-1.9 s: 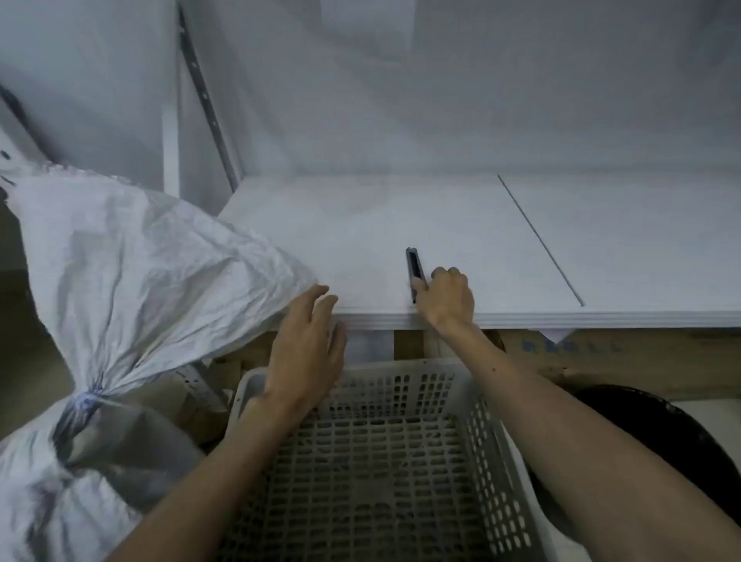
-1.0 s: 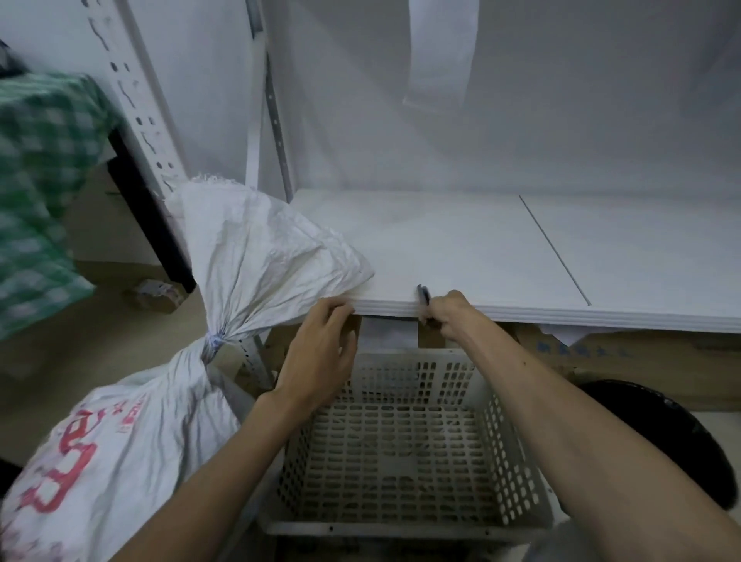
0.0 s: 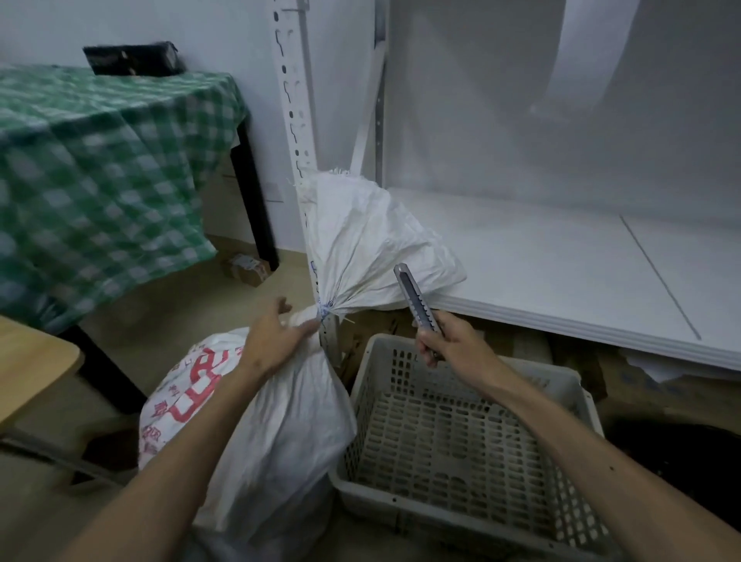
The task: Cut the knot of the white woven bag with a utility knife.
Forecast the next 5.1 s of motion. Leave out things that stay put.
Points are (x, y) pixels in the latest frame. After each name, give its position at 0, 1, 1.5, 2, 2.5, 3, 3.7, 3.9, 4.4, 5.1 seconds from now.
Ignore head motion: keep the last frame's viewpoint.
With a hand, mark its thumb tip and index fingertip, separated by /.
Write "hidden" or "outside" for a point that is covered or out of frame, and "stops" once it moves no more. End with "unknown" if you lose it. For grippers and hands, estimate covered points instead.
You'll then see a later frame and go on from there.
black and silver utility knife: (418, 306) (395, 324) (403, 328) (397, 318) (397, 319) (395, 321) (392, 322) (400, 311) (397, 317) (388, 320)
white woven bag with red print: (289, 377) (292, 383) (295, 388) (296, 388) (295, 390) stops
left hand: (316, 321)/(287, 300) (324, 312)/(316, 308) (328, 320)/(320, 320) (329, 322)/(322, 323) (331, 323)/(323, 322) (328, 326)/(324, 331) (329, 325)/(324, 331) (328, 325)/(324, 331) (331, 327)/(325, 334) (329, 326)/(324, 339)
right hand: (421, 328)/(414, 330) (398, 338)/(401, 348) (400, 347)/(396, 344) (397, 330)/(398, 342) (398, 334)/(396, 344) (395, 334)/(397, 346) (396, 336)/(395, 351) (402, 328)/(397, 341) (399, 329)/(393, 342) (392, 325)/(380, 339)

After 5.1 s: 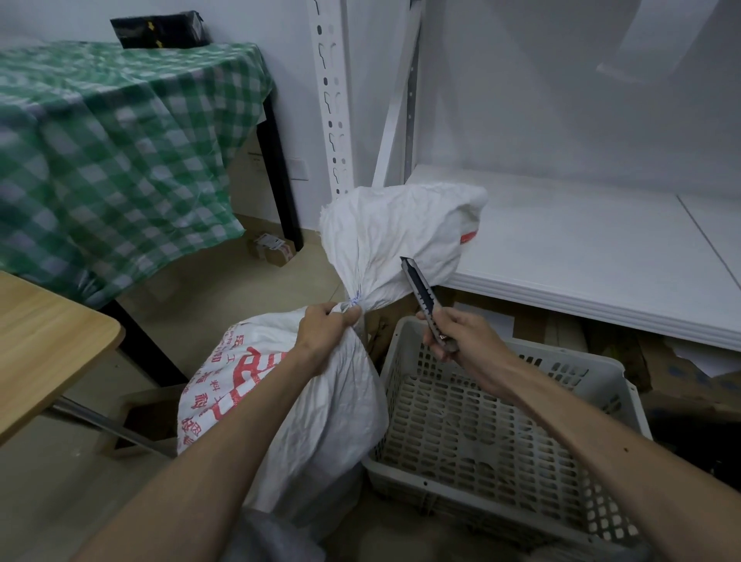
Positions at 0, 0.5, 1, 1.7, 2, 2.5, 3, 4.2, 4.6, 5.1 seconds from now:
black and silver utility knife: (427, 302) (400, 301) (405, 303) (379, 308) (383, 306) (375, 303) (374, 302) (377, 310) (376, 308) (387, 313)
left hand: (364, 308)/(358, 320) (346, 302)/(346, 304) (349, 282)/(350, 286) (364, 280)/(380, 285) (367, 279)/(384, 284) (361, 275)/(377, 280) (359, 277)/(375, 283) (366, 285)/(384, 296) (364, 286)/(383, 295) (370, 285)/(386, 301)
right hand: (432, 308)/(418, 322) (408, 310)/(402, 334) (405, 305)/(393, 321) (388, 304)/(379, 337) (387, 303)/(382, 325) (387, 315)/(369, 324) (383, 311)/(381, 335) (378, 318)/(370, 336) (385, 319)/(381, 342) (392, 304)/(378, 322)

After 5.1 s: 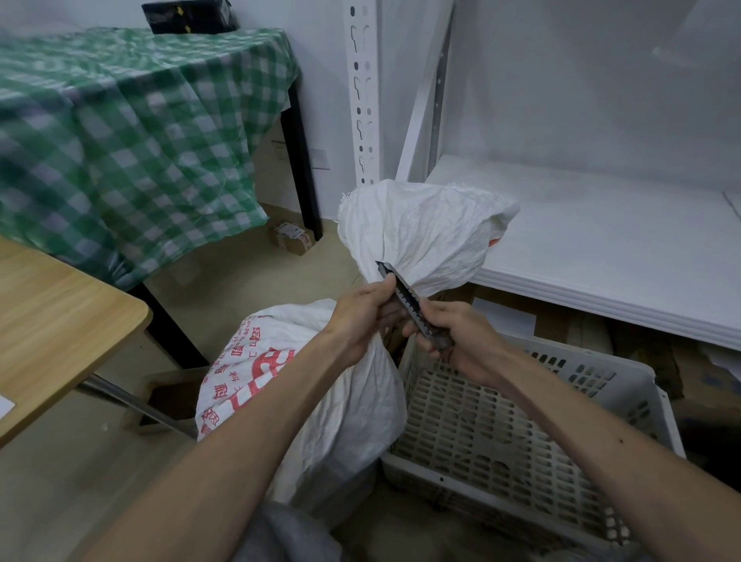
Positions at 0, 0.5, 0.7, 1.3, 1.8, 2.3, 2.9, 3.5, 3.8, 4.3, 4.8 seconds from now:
black and silver utility knife: (412, 306) (417, 308) (421, 306) (416, 250) (407, 257) (419, 262) (414, 270) (425, 286) (426, 284) (421, 285) (404, 293)
white woven bag with red print: (350, 380) (341, 370) (342, 370) (349, 372) (339, 378) (338, 379) (354, 380) (352, 378) (354, 375) (354, 387) (333, 393)
left hand: (395, 277)/(411, 294) (382, 308)/(374, 325) (385, 318)/(379, 322) (392, 318)/(375, 309) (392, 325)/(382, 275) (392, 326)/(379, 299) (399, 359)/(399, 332) (396, 330)/(374, 311) (374, 310)/(375, 313) (404, 300)/(376, 312) (372, 331)/(330, 308)
right hand: (418, 297)/(402, 315) (426, 307)/(419, 331) (428, 302)/(419, 328) (395, 272)/(411, 281) (390, 283)/(401, 291) (401, 277)/(410, 293) (406, 285)/(425, 297) (393, 336)/(416, 311) (404, 323)/(429, 315) (387, 319)/(407, 311) (365, 330)/(387, 325)

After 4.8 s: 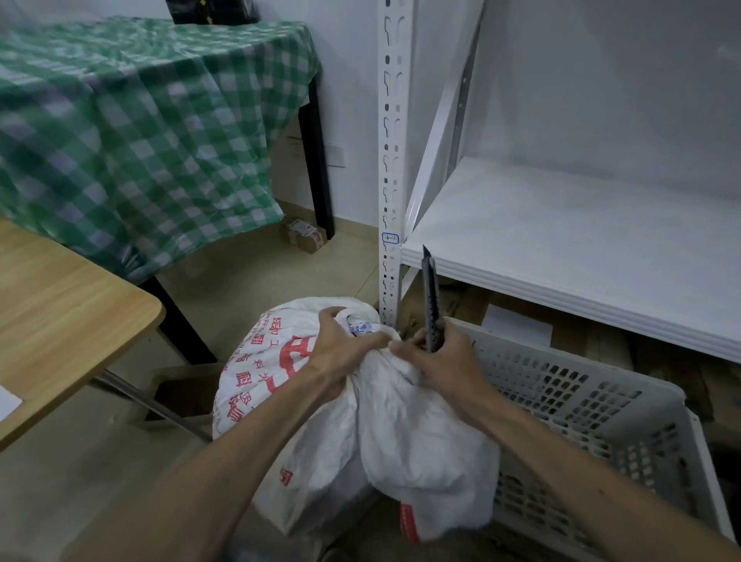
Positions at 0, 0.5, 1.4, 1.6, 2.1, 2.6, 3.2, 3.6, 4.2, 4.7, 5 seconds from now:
black and silver utility knife: (432, 301) (425, 319) (417, 345) (417, 345) (418, 343) (420, 343) (419, 338) (422, 337) (450, 337) (426, 342) (420, 344)
white woven bag with red print: (353, 406) (343, 406) (341, 417) (342, 417) (341, 416) (342, 416) (349, 416) (352, 417) (345, 410) stops
left hand: (393, 340)/(349, 312) (385, 340)/(361, 301) (382, 344)/(362, 303) (383, 341)/(360, 300) (381, 342)/(356, 304) (383, 343)/(357, 302) (381, 331)/(359, 299) (377, 309)/(368, 294) (367, 308)/(366, 297) (373, 316)/(372, 301) (373, 315)/(372, 302)
right hand: (389, 339)/(411, 334) (422, 333)/(425, 354) (421, 355)/(434, 378) (421, 354)/(438, 381) (422, 353)/(442, 381) (426, 353)/(444, 382) (427, 348)/(446, 376) (427, 345)/(449, 372) (450, 345)/(456, 373) (434, 351)/(449, 380) (430, 354)/(443, 383)

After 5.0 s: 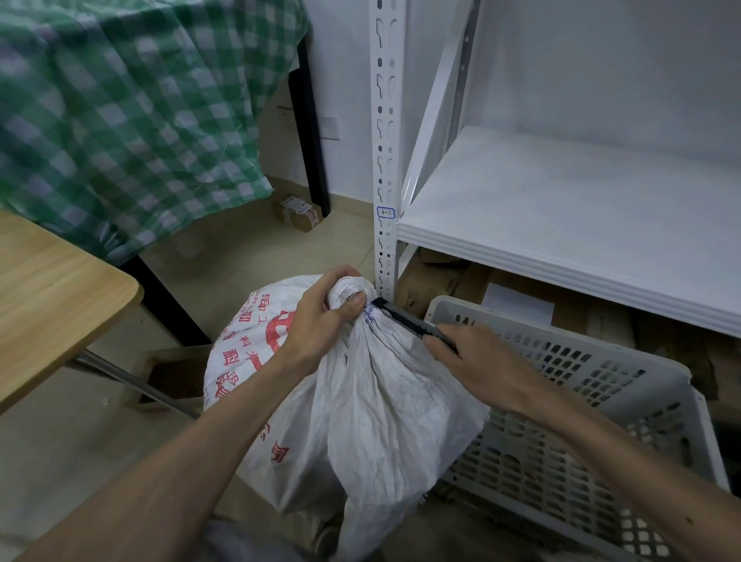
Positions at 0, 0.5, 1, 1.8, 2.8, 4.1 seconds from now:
black and silver utility knife: (416, 324) (419, 324) (416, 324) (417, 326) (443, 316) (420, 324)
right hand: (426, 335)/(440, 365) (430, 333)/(443, 362) (425, 332)/(439, 362) (416, 343)/(423, 347) (453, 326)/(467, 343) (429, 331)/(431, 332)

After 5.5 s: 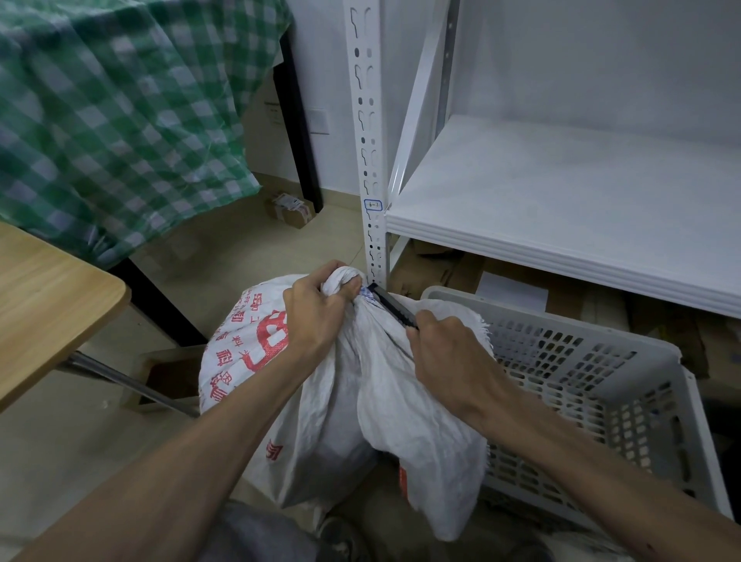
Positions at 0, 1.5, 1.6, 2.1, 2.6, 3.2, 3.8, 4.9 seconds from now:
black and silver utility knife: (397, 309) (412, 274) (417, 272) (423, 267) (417, 261) (401, 266) (428, 271) (421, 311)
white woven bag with red print: (340, 389) (342, 395) (347, 396) (352, 398) (348, 398) (337, 402) (334, 406) (332, 404)
left hand: (357, 276)/(357, 277) (367, 278)/(358, 266) (369, 280)/(368, 280) (384, 299)/(382, 294) (409, 330)/(371, 285) (396, 332)/(376, 291) (390, 329)/(366, 296) (388, 330)/(371, 308)
right hand: (404, 320)/(408, 318) (380, 310)/(404, 303) (384, 310)/(408, 303) (384, 309)/(407, 299) (382, 301)/(405, 291) (377, 284)/(388, 292) (441, 289)/(428, 307) (441, 322)/(450, 314)

